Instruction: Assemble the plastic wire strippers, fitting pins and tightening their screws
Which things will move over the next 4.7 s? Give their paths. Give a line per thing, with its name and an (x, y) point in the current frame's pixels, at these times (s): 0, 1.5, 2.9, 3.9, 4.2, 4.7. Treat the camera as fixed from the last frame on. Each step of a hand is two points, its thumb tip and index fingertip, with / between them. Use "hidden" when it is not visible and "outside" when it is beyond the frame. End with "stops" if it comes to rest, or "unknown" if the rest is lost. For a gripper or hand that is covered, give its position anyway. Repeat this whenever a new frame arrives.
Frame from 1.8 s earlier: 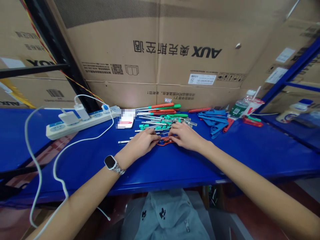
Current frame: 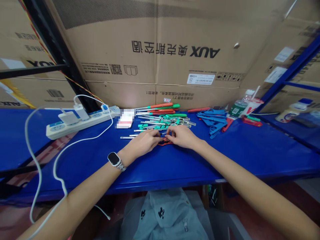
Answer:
left hand: (159, 140)/(164, 141) (159, 143)/(166, 141) (165, 145)/(166, 142) (164, 139)/(164, 123) (150, 119)/(154, 118) (149, 117)/(152, 111)
right hand: (168, 136)/(167, 138) (169, 145)/(167, 143) (169, 144)/(169, 144) (169, 137)/(166, 137) (166, 116)/(162, 115) (163, 110)/(161, 111)

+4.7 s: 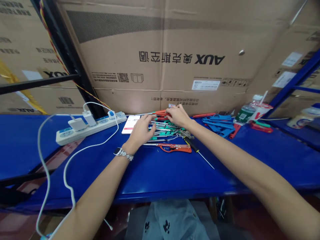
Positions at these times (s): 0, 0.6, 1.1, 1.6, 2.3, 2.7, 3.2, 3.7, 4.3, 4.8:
red plastic handle shell half: (165, 116) (184, 134) (186, 129) (190, 133) (207, 142) stops
small green plastic trigger piece: hidden hidden hidden hidden (170, 131) (171, 128) (171, 127) (167, 136) (163, 144) (163, 147)
left hand: (155, 123)/(157, 117) (176, 138)/(176, 131) (161, 127)/(164, 127) (159, 127)/(161, 128) (174, 133)/(172, 125) (173, 130)/(173, 125) (170, 125)/(168, 128) (164, 136)/(165, 138) (161, 143)/(163, 144) (159, 145)/(161, 148)
right hand: (168, 115)/(166, 116) (177, 133)/(175, 132) (189, 132)/(187, 131) (187, 129)/(187, 128) (170, 126)/(169, 129) (171, 127)/(171, 127) (170, 132)/(168, 128) (170, 141)/(169, 137) (172, 145)/(172, 146) (171, 146)/(169, 144)

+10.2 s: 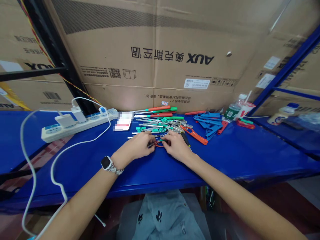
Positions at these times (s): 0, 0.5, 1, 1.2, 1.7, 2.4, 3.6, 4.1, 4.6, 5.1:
left hand: (152, 145)/(156, 145) (153, 143)/(156, 144) (154, 141)/(154, 144) (155, 141)/(154, 143) (151, 143)/(157, 138) (152, 142)/(154, 137) (159, 141)/(157, 140) stops

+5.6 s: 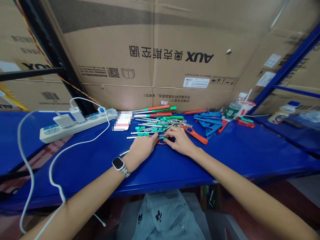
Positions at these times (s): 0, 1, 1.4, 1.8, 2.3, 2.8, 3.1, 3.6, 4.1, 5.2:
red plastic tool body with metal tube: (161, 141) (158, 142) (158, 142) (157, 142) (158, 143) (161, 142) (161, 143) (168, 142) stops
left hand: (157, 139)/(155, 138) (155, 142)/(153, 139) (155, 141)/(152, 139) (151, 139)/(154, 140) (150, 142)/(154, 145) (151, 142)/(154, 144) (153, 146)/(154, 145) (167, 143)/(165, 142) stops
right hand: (163, 140)/(162, 138) (161, 143)/(157, 141) (161, 143)/(161, 142) (160, 143)/(161, 143) (160, 143)/(161, 143) (161, 142)/(159, 133) (165, 147)/(163, 141) (169, 146)/(165, 139) (169, 146)/(167, 145) (170, 144)/(167, 143)

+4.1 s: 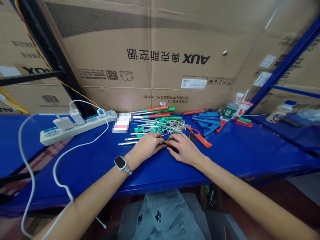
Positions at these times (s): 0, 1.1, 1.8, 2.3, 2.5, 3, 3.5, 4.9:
left hand: (165, 145)/(165, 143) (165, 144)/(165, 143) (165, 145)/(165, 144) (166, 145)/(166, 144) (166, 145)/(166, 144) (165, 145)/(166, 144) (165, 146)/(165, 144) (158, 129)/(159, 131)
right hand: (168, 147)/(165, 146) (169, 145)/(166, 144) (169, 148)/(166, 146) (170, 142)/(170, 145) (169, 141)/(168, 142) (169, 145)/(166, 146) (168, 147)/(166, 147) (180, 123)/(177, 123)

